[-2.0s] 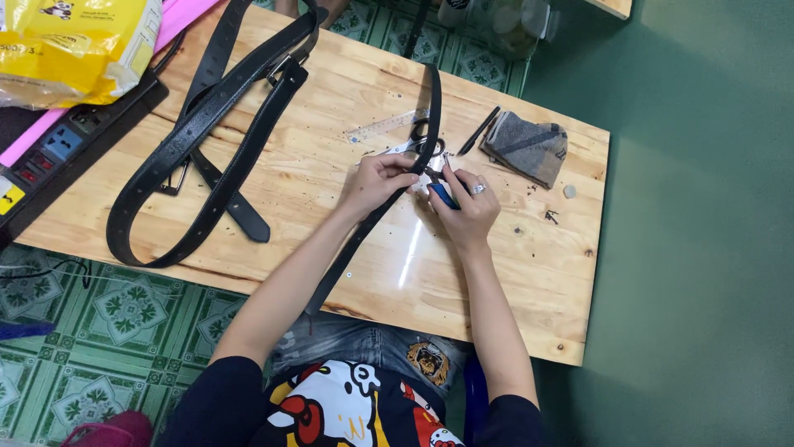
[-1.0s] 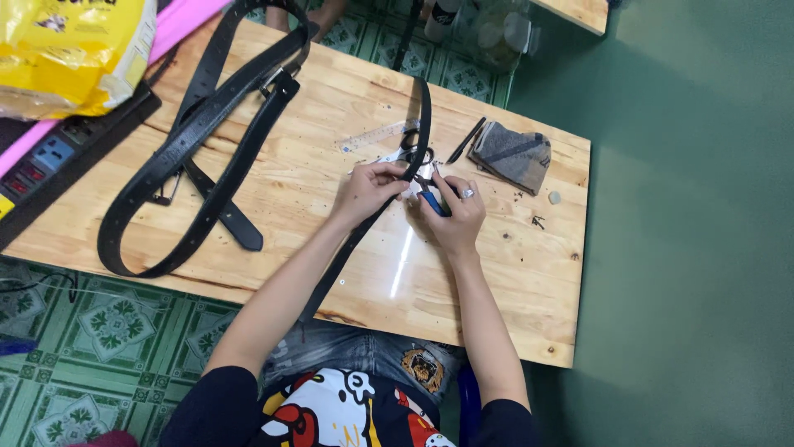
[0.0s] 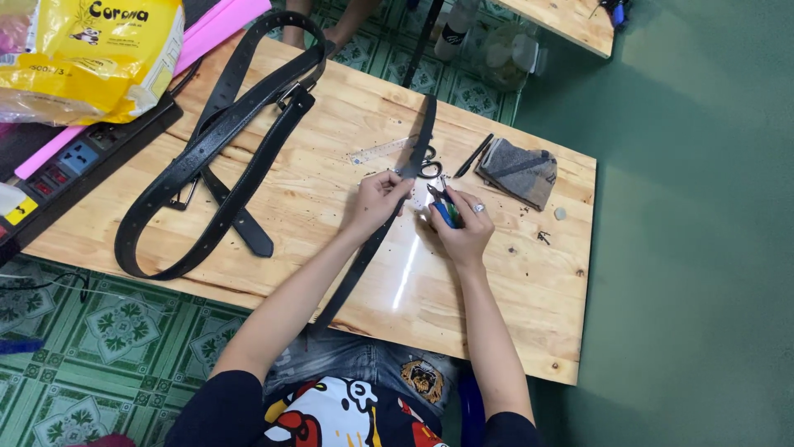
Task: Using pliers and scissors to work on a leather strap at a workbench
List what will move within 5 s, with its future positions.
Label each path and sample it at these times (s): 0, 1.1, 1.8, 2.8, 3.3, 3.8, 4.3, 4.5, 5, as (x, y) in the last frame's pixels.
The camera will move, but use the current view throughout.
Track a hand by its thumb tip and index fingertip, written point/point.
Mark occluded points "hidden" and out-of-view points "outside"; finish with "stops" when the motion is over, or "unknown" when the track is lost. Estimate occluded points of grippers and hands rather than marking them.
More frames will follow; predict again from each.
left hand: (413, 183)/(408, 189) (409, 189)/(413, 195) (419, 197)/(424, 186) (418, 198)/(424, 183) (417, 201)/(420, 180) (416, 195)/(418, 179) (413, 196)/(415, 181) (417, 197)/(420, 182) (413, 202)/(419, 186)

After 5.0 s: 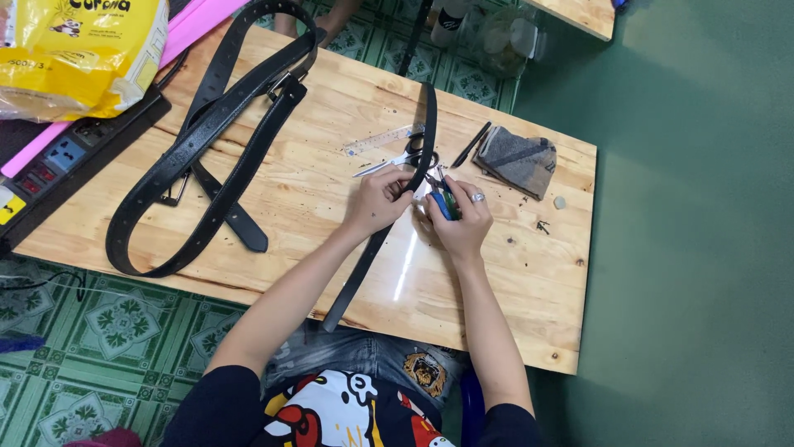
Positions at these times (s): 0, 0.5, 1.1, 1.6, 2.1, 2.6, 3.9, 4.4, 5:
left hand: (409, 194)/(415, 176) (414, 185)/(414, 156) (413, 186)/(418, 160) (413, 184)/(417, 157) (414, 186)/(418, 157) (412, 186)/(415, 160) (412, 188)/(411, 163) (410, 180)/(409, 161) (401, 181)/(400, 166)

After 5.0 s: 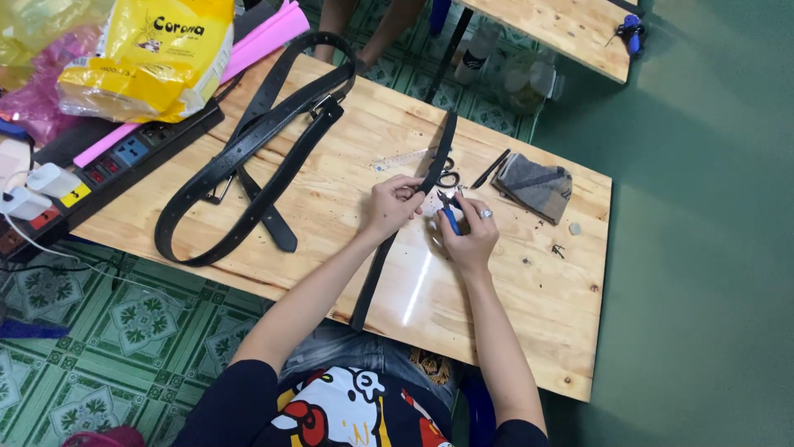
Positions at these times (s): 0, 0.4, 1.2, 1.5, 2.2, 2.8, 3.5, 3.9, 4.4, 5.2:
short black leather strap: (401, 219) (400, 215) (407, 216) (408, 216) (410, 213) (411, 213) (413, 215) stops
right hand: (439, 210)/(455, 194) (435, 212)/(450, 196) (435, 212)/(451, 193) (437, 212)/(449, 194) (438, 210)/(447, 194) (435, 209)/(446, 195) (435, 210)/(451, 194) (438, 211)/(449, 195) (451, 207)/(471, 190) (438, 207)/(453, 192)

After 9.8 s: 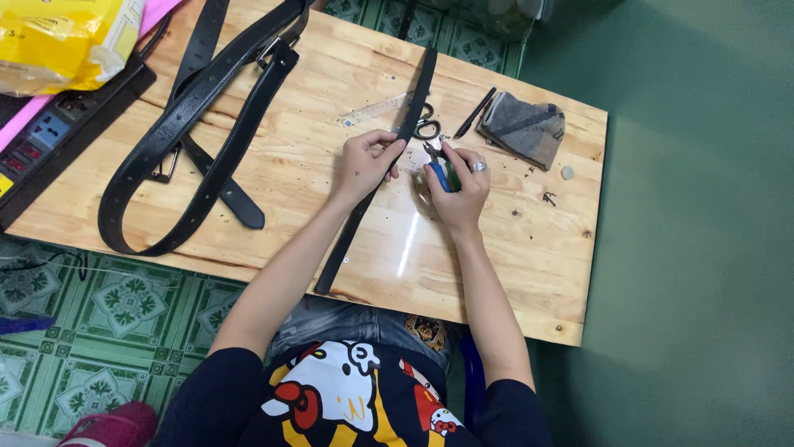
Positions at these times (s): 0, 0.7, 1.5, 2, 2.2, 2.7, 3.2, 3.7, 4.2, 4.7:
left hand: (402, 144)/(403, 139) (403, 158)/(411, 146) (400, 158)/(405, 154) (402, 160)/(409, 154) (401, 160)/(408, 155) (399, 152)/(404, 150) (398, 144)/(399, 148) (400, 148)/(401, 148) (395, 151)/(400, 151) (402, 163)/(404, 127)
right hand: (425, 163)/(443, 144) (414, 170)/(429, 147) (414, 173)/(427, 151) (412, 173)/(425, 150) (413, 174)/(424, 151) (416, 171)/(429, 153) (414, 169)/(431, 149) (416, 169)/(433, 147) (413, 173)/(429, 151) (433, 162)/(454, 141)

